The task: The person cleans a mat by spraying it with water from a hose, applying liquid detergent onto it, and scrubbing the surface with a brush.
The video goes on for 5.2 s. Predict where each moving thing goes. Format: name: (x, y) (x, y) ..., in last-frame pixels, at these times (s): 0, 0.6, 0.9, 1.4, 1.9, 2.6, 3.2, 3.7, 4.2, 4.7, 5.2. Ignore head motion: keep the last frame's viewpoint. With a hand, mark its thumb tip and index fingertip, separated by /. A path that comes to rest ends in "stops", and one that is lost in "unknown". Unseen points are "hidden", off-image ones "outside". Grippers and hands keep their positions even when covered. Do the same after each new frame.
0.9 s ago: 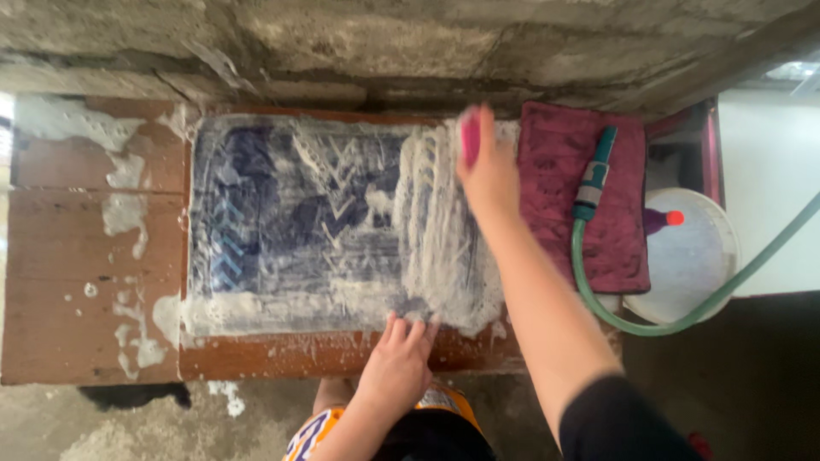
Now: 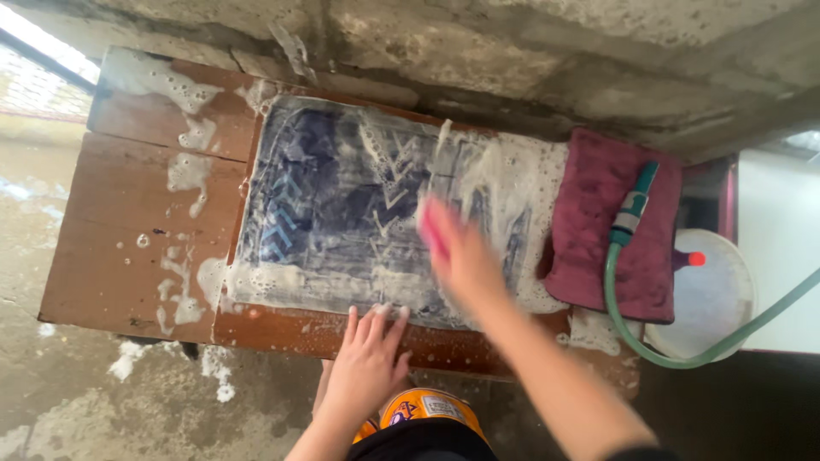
pink scrub brush: (434, 228) (398, 220) (364, 195) (313, 283) (281, 219) (224, 270) (224, 255) (323, 275) (281, 268) (253, 277) (228, 286)
left hand: (408, 359)/(405, 309) (370, 361)/(364, 309) (353, 363)/(351, 309) (290, 345)/(289, 303) (281, 343)/(280, 299) (248, 339)/(242, 301) (240, 348)/(238, 305) (243, 346)/(240, 317) (236, 333)/(234, 300) (233, 317)/(230, 293) (168, 291)/(180, 269)
right hand: (437, 245)/(438, 202) (396, 235)/(396, 198) (368, 213)/(359, 165) (320, 294)/(306, 243) (288, 240)/(273, 188) (235, 289)/(200, 246) (238, 278)/(202, 230) (320, 305)/(322, 257) (275, 301)/(267, 250) (240, 291)/(240, 256) (247, 315)/(197, 284)

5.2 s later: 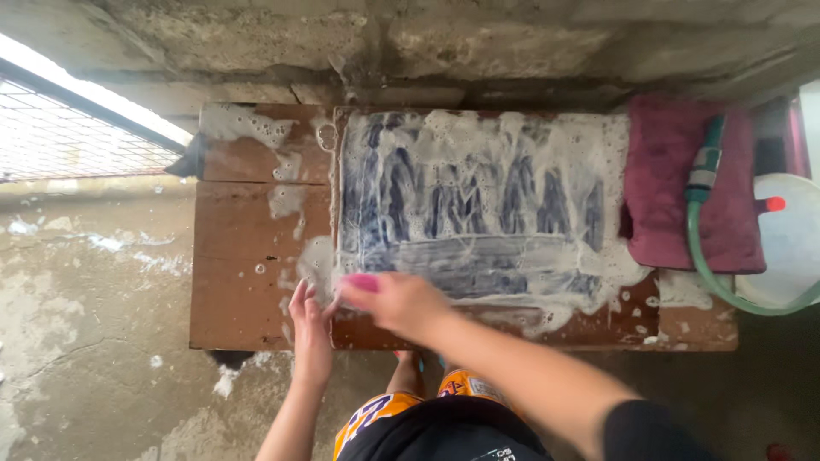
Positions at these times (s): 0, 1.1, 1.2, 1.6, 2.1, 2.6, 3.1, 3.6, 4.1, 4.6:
pink scrub brush: (363, 287) (334, 246) (353, 288) (383, 247) (465, 272) (586, 260) (625, 237) (602, 249) (613, 286) (604, 182)
soapy dark blue patterned mat: (478, 209) (478, 209) (478, 209) (478, 209) (478, 209) (478, 209) (478, 209) (486, 194) (482, 228) (483, 237)
left hand: (309, 299)/(306, 280) (308, 294)/(303, 275) (309, 293)/(302, 274) (378, 299)/(373, 263) (413, 302)/(409, 265) (429, 293)/(418, 265) (424, 297)/(422, 266) (420, 271)/(421, 260) (413, 316)/(413, 294) (538, 318)/(551, 285)
right hand: (379, 311)/(341, 288) (340, 269)/(319, 232) (359, 302)/(332, 271) (384, 272)/(376, 225) (463, 298)/(460, 254) (576, 278)/(592, 235) (606, 256)/(642, 214) (595, 245)/(607, 231) (588, 301)/(629, 273) (588, 206)/(624, 181)

